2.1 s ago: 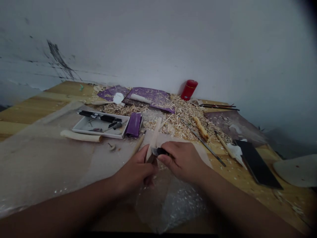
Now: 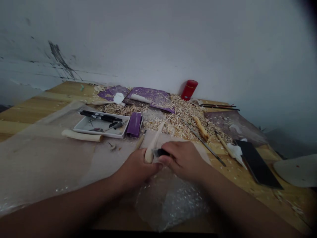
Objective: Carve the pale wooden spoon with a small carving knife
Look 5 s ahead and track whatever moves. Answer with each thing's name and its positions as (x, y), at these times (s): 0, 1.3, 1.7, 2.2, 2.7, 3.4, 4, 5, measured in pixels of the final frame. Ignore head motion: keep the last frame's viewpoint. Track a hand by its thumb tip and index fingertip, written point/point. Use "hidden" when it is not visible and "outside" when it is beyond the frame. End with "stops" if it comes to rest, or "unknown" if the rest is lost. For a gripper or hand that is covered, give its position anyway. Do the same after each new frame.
yellow and black carving knife: (162, 153) (166, 151) (164, 155) (164, 159) (166, 159) (169, 154) (164, 159) (166, 150)
left hand: (163, 165)/(161, 162) (158, 157)/(157, 155) (160, 166)/(158, 162) (161, 168)/(160, 163) (161, 173)/(162, 167) (162, 172)/(162, 167) (160, 167)/(161, 162) (161, 172)/(162, 164)
right hand: (162, 158)/(166, 156) (162, 156)/(165, 155) (161, 161)/(166, 157) (161, 165)/(166, 159) (165, 164)/(169, 159) (167, 159)/(170, 156) (162, 166)/(167, 159) (165, 156)/(169, 151)

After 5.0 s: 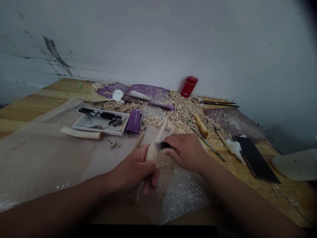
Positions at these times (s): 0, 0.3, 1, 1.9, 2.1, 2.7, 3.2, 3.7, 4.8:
yellow and black carving knife: (166, 146) (163, 152) (168, 146) (160, 157) (158, 155) (159, 154) (168, 137) (159, 151) (165, 143)
left hand: (161, 168)/(162, 160) (158, 164)/(159, 158) (162, 164)/(163, 156) (155, 167)/(159, 156) (153, 167)/(158, 155) (156, 165)/(161, 153) (156, 173)/(153, 163) (156, 171)/(159, 162) (152, 178)/(150, 167)
right hand: (164, 152)/(168, 148) (161, 159)/(166, 153) (167, 151)/(169, 147) (157, 164)/(161, 158) (158, 158)/(163, 152) (155, 160)/(160, 156) (166, 140)/(170, 137) (158, 157)/(163, 154) (161, 150)/(165, 147)

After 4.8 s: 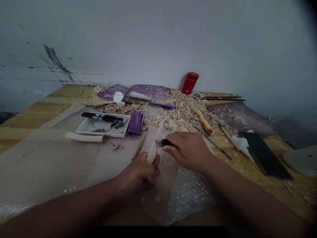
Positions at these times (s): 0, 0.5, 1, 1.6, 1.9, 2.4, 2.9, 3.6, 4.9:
pale wooden spoon: (155, 146) (157, 145) (159, 153) (157, 147) (156, 146) (158, 154) (154, 144) (154, 144) (158, 152)
yellow and black carving knife: (167, 143) (166, 147) (198, 112) (174, 129) (180, 128) (198, 109) (169, 137) (168, 134) (187, 128)
left hand: (155, 179)/(152, 168) (166, 168)/(163, 165) (163, 173)/(165, 167) (163, 165)/(161, 159) (162, 167)/(163, 162) (161, 179)/(158, 171) (157, 167)/(159, 162) (156, 177)/(150, 170) (162, 165)/(162, 179)
right hand: (163, 150)/(168, 147) (165, 150)/(171, 147) (188, 120)/(192, 122) (177, 130)/(182, 130) (177, 132)/(181, 134) (188, 119)/(190, 122) (168, 139)/(173, 136) (171, 134)/(174, 133) (181, 129)/(175, 125)

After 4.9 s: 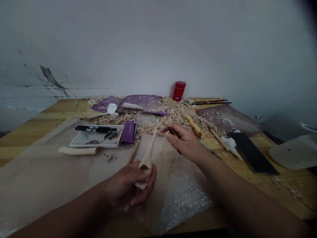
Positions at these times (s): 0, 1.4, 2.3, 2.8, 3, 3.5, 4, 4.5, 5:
pale wooden spoon: (148, 159) (145, 177) (145, 175) (146, 160) (145, 161) (148, 169) (146, 167) (153, 177) (149, 156)
yellow and black carving knife: (173, 134) (173, 127) (182, 119) (167, 136) (155, 155) (178, 124) (157, 154) (176, 124) (174, 135)
left hand: (151, 171)/(152, 185) (157, 181)/(154, 187) (154, 182)/(154, 189) (150, 161)/(153, 172) (155, 165)/(155, 168) (159, 174)/(157, 181) (156, 167)/(156, 175) (160, 179)/(159, 186) (155, 173)/(157, 179)
right hand: (167, 135)/(163, 132) (168, 129)/(172, 133) (174, 124)/(177, 126) (161, 141)/(166, 141) (152, 158)/(159, 153) (172, 126)/(176, 129) (154, 156)/(161, 152) (168, 131)/(174, 132) (162, 144)/(156, 140)

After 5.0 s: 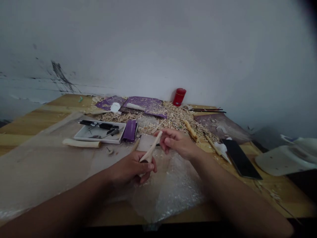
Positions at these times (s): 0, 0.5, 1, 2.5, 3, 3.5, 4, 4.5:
pale wooden spoon: (150, 152) (158, 159) (160, 167) (145, 191) (146, 190) (154, 181) (143, 193) (154, 167)
yellow and black carving knife: (173, 136) (170, 147) stops
left hand: (155, 167)/(156, 172) (150, 155)/(150, 161) (134, 142)/(131, 146) (131, 190)/(134, 182) (145, 207)/(148, 193) (138, 204)/(146, 186) (139, 198)/(137, 197) (126, 188)/(128, 181)
right hand: (163, 142)/(157, 139) (170, 146)/(168, 153) (172, 155)/(171, 162) (159, 208)/(152, 205) (157, 210)/(155, 212) (168, 190)/(171, 196) (154, 205)/(159, 218) (166, 182)/(167, 183)

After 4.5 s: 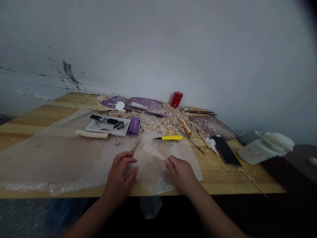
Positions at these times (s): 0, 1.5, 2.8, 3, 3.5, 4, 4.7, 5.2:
pale wooden spoon: (156, 153) (155, 122) (143, 128) (144, 127) (148, 134) (149, 138) stops
yellow and black carving knife: (170, 138) (170, 138) (165, 137) (166, 127) (160, 135) (158, 138) (172, 128) (159, 139)
left hand: (134, 167)/(136, 161) (151, 131)/(153, 135) (145, 125)/(147, 128) (145, 127)/(146, 129) (151, 132)/(151, 136) (153, 135)/(150, 140) (155, 137)/(154, 145) (154, 135)/(151, 142)
right hand: (166, 163)/(166, 165) (169, 121)/(166, 115) (168, 142)/(166, 138) (168, 134)/(167, 130) (159, 137)/(157, 135) (157, 140)/(158, 140) (168, 127)/(170, 129) (157, 140)/(157, 140)

